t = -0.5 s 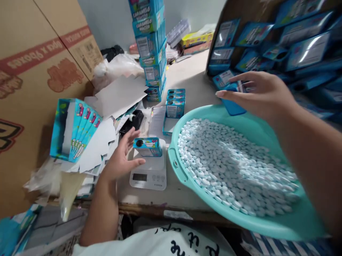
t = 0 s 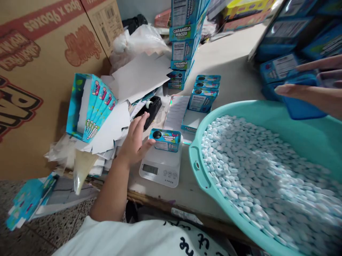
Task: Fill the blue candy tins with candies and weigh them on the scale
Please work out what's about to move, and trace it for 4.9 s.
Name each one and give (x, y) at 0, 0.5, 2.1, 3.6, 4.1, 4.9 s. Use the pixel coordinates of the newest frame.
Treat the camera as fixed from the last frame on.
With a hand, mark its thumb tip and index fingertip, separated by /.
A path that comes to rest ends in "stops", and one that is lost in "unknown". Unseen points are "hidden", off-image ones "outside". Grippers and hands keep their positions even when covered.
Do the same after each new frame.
blue candy tin: (165, 140) (165, 140) (182, 124) (158, 134) (157, 136) (162, 138)
blue candy tin: hidden hidden (297, 101) (283, 115) (282, 116) (268, 118)
left hand: (155, 143)/(149, 111) (158, 143)/(154, 113) (180, 132)/(203, 128) (137, 118)/(138, 115) (161, 143)/(155, 123) (161, 148)/(156, 122)

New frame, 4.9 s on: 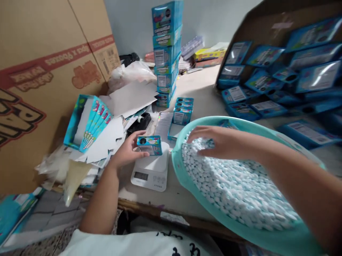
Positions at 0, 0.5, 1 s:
left hand: (149, 153)/(145, 133) (126, 130)/(124, 124) (127, 130)/(124, 128)
right hand: (197, 150)/(187, 146) (191, 155)/(187, 156) (192, 152)/(189, 154)

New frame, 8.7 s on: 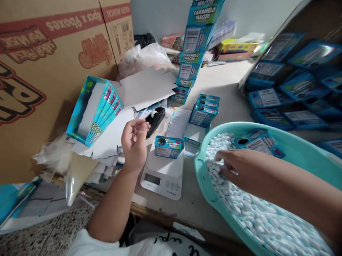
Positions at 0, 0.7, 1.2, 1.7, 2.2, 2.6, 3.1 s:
left hand: (144, 124)/(145, 123) (147, 124)/(146, 123) (147, 123)/(147, 122) (152, 128)/(154, 125) (163, 136)/(162, 143) (156, 133)/(160, 138) (155, 133)/(160, 136)
right hand: (222, 166)/(219, 167) (216, 138)/(211, 145) (166, 136)/(156, 136) unknown

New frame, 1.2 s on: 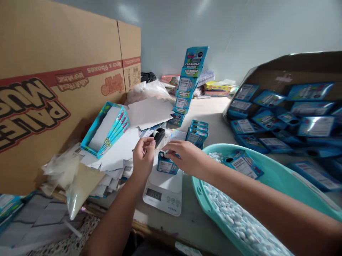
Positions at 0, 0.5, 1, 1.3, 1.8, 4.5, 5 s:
left hand: (154, 140)/(153, 140) (158, 145)/(159, 142) (167, 151)/(165, 158) (162, 148)/(164, 153) (161, 148)/(164, 151) stops

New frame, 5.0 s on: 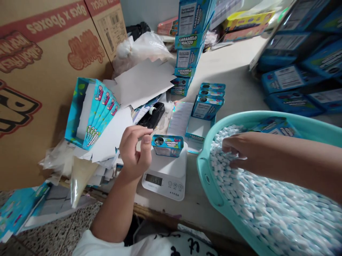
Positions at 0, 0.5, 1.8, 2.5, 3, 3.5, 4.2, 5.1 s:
blue candy tin: (167, 145) (167, 145) (215, 107) (204, 114) stops
blue candy tin: (275, 129) (275, 129) (275, 129) (258, 146) (275, 138) (243, 127) (244, 132) (234, 129)
left hand: (147, 135)/(154, 133) (148, 132)/(152, 128) (216, 110)/(221, 100) (212, 120)/(209, 106) (213, 152)/(213, 132) (271, 149)/(248, 140) (294, 149)/(273, 126) (284, 163)/(249, 113)

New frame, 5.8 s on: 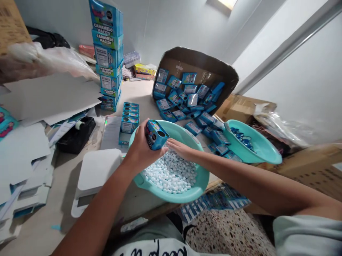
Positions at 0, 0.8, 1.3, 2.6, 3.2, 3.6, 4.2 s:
blue candy tin: (156, 134) (158, 138) (160, 144) stops
handful of white candies: hidden hidden hidden (174, 132) (171, 134) (171, 135) (167, 135)
left hand: (165, 148)/(150, 119) (170, 151)/(151, 121) (166, 155)/(156, 126) (162, 155)/(161, 128) (163, 155)/(163, 133) (164, 156)/(165, 136) (164, 154)/(165, 129)
right hand: (164, 142)/(158, 142) (156, 132)/(148, 136) unknown

